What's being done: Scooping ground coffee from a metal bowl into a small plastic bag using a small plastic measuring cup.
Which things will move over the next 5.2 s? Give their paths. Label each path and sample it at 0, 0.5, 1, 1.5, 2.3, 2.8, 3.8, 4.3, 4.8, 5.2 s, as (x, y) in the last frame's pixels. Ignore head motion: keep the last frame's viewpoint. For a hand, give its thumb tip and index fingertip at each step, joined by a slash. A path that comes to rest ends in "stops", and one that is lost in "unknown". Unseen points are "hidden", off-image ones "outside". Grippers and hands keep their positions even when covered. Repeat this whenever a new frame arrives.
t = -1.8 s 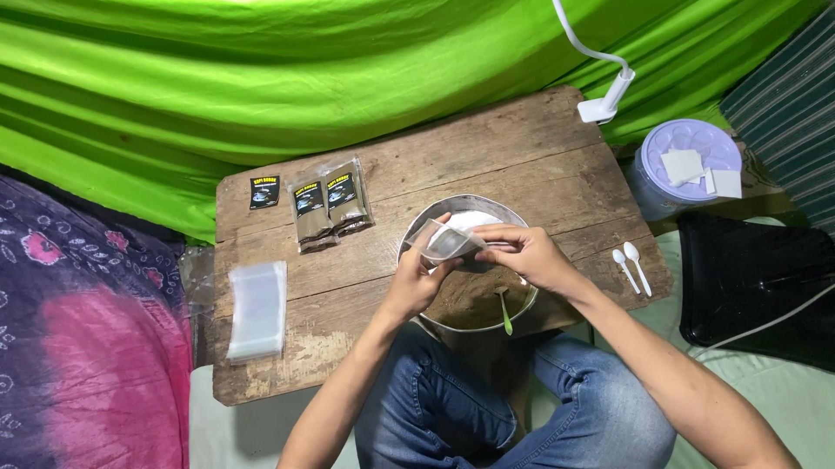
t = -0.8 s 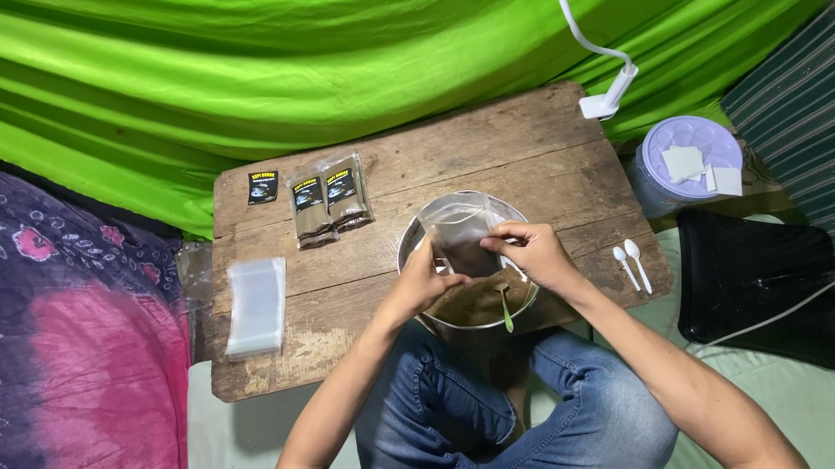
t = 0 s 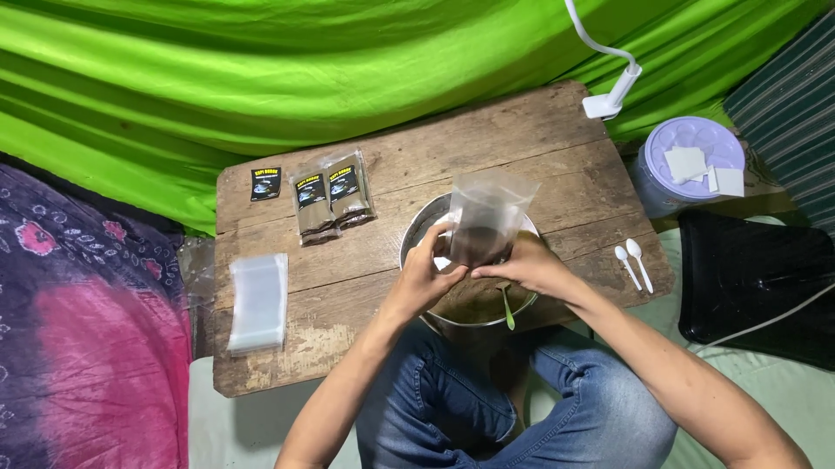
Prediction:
clear plastic bag of ground coffee: (485, 225) (477, 212) (470, 234) (465, 245) (467, 246) (461, 243) (459, 234) (458, 232) (464, 230) (473, 229)
left hand: (465, 270)/(458, 221) (472, 269)/(459, 222) (472, 271)/(458, 250) (468, 267)/(467, 262) (462, 267)/(469, 262) (478, 271)/(479, 252) (469, 269)/(460, 214) (460, 263)/(461, 243) (453, 265)/(448, 246) (435, 259)/(448, 229)
right hand: (475, 285)/(486, 266) (484, 273)/(488, 255) (478, 264)/(475, 259) (474, 276)/(471, 257) (471, 273)/(468, 223) (482, 260)/(476, 255) (476, 263)/(467, 256) (478, 258)/(471, 252) (486, 247)/(476, 246) (494, 248)/(487, 247)

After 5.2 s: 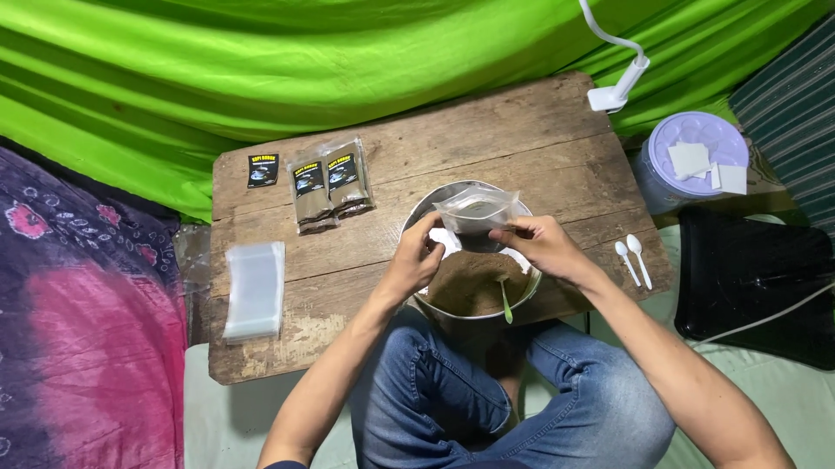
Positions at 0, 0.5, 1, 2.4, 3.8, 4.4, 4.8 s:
clear plastic bag of ground coffee: (476, 218) (469, 218) (482, 217) (472, 224) (458, 209) (446, 215) (432, 212)
left hand: (437, 248)/(451, 218) (436, 228)/(451, 207) (464, 253)/(460, 223) (476, 257)/(471, 236) (508, 225)/(426, 185) (487, 227)/(424, 185) (471, 223)/(424, 180)
right hand: (497, 237)/(490, 236) (488, 237)/(479, 233) (484, 248)/(486, 235) (480, 257)/(491, 264) (479, 276)/(483, 272) (478, 290)/(481, 272) (530, 327)/(512, 313)

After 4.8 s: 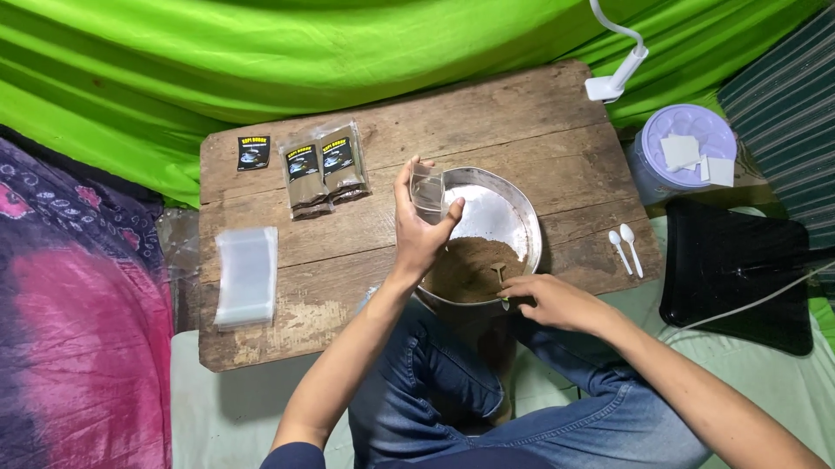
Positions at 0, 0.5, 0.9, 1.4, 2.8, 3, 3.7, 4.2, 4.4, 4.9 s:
clear plastic bag of ground coffee: (428, 191) (437, 197) (442, 199) (445, 203) (470, 207) (465, 211) (440, 211) (438, 206) (447, 207) (448, 205)
green-handled metal spoon: (501, 280) (495, 269) (504, 265) (511, 258) (482, 199) (492, 189) (519, 227) (506, 257) (499, 263) (496, 264)
left hand: (468, 203)/(419, 158) (476, 212)/(436, 165) (490, 219)/(446, 174) (479, 215)/(452, 175) (491, 230)/(465, 178) (489, 232)/(467, 183) (469, 213)/(451, 188) (473, 214)/(446, 179) (487, 224)/(445, 177) (477, 228)/(438, 169)
right hand: (522, 309)/(503, 296) (507, 286)/(496, 278) (515, 264)/(512, 253) (519, 255)/(515, 250) (502, 194)/(496, 185) (521, 183)/(522, 175) (541, 218)/(539, 212) (513, 255)/(512, 252) (499, 264)/(499, 262) (501, 267)/(501, 263)

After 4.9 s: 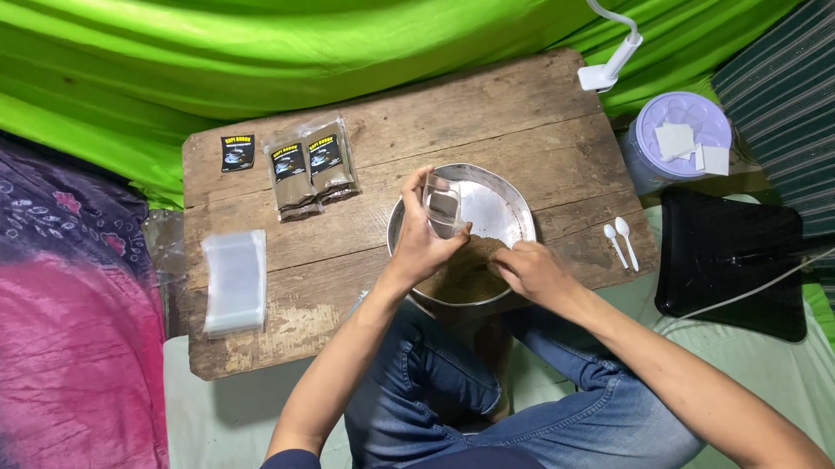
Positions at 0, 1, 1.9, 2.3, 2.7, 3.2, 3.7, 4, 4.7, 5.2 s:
clear plastic bag of ground coffee: (442, 206) (436, 200) (440, 201) (435, 202) (424, 187) (401, 200) (413, 194) (417, 198) (441, 213) (439, 211)
green-handled metal spoon: (493, 264) (481, 268) (478, 262) (476, 260) (474, 271) (485, 273) (494, 269) (493, 268) (496, 249) (497, 257)
left hand: (473, 229)/(431, 168) (465, 217)/(438, 161) (467, 229)/(450, 174) (473, 219)/(426, 167) (449, 207)/(425, 161) (442, 204)/(411, 173) (446, 203)/(424, 166) (457, 213)/(425, 169) (472, 242)/(449, 188) (474, 233)/(451, 178)
right hand: (498, 266)/(497, 262) (485, 273)/(482, 269) (486, 263)/(484, 262) (487, 269)/(487, 265) (479, 274)/(476, 266) (489, 274)/(490, 269) (500, 266)/(500, 264) (501, 270)/(501, 265) (506, 250)/(501, 242) (508, 257)/(501, 248)

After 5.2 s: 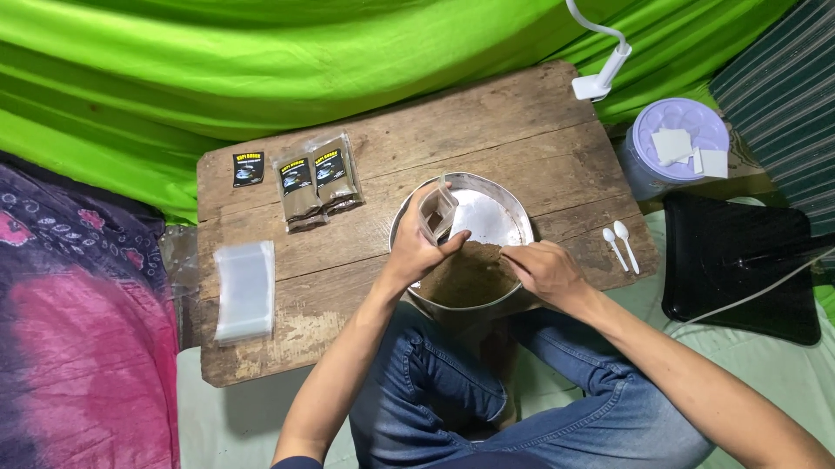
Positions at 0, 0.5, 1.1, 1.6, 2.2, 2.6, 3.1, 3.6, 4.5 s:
green-handled metal spoon: (497, 259) (502, 264) (511, 253) (510, 249) (499, 259) (488, 269) (493, 269) (488, 269) (482, 266)
left hand: (471, 235)/(448, 183) (475, 237)/(454, 192) (481, 244)/(463, 196) (482, 246)/(462, 197) (479, 240)/(457, 190) (479, 239)/(456, 190) (481, 240)/(456, 188) (483, 247)/(451, 188) (483, 247)/(447, 182)
right hand: (508, 260)/(500, 251) (512, 263)/(504, 255) (518, 249)/(513, 243) (522, 241)/(518, 234) (507, 257)/(502, 248) (496, 273)/(487, 268) (504, 260)/(499, 252) (499, 262)/(492, 254) (487, 269)/(481, 264)

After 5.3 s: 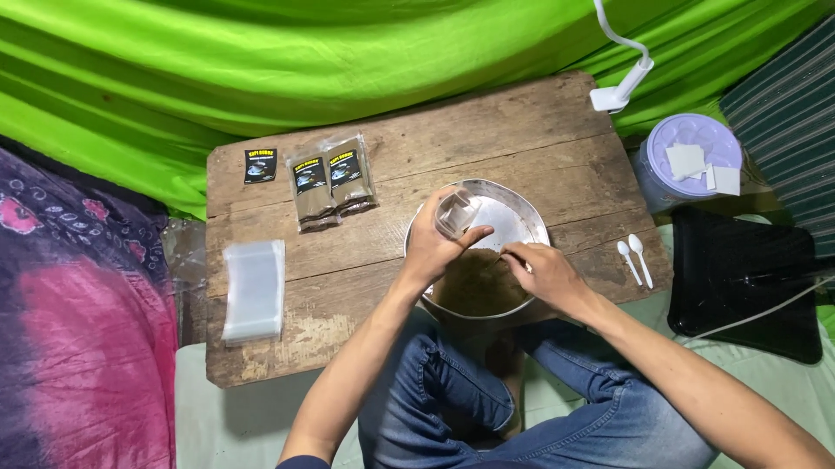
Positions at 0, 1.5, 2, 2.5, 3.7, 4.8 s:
clear plastic bag of ground coffee: (455, 214) (463, 213) (474, 220) (471, 219) (470, 223) (462, 219)
green-handled metal spoon: (497, 261) (552, 190) (531, 182) (492, 203) (496, 268) (543, 208)
left hand: (492, 232)/(466, 192) (502, 249)/(471, 186) (510, 259)/(479, 187) (508, 253)/(476, 185) (506, 258)/(478, 187) (499, 250)/(470, 198)
right hand: (508, 261)/(502, 250) (579, 178)/(578, 161) (559, 169)/(559, 149) (511, 201)/(508, 185) (504, 271)/(500, 265) (566, 197)/(567, 182)

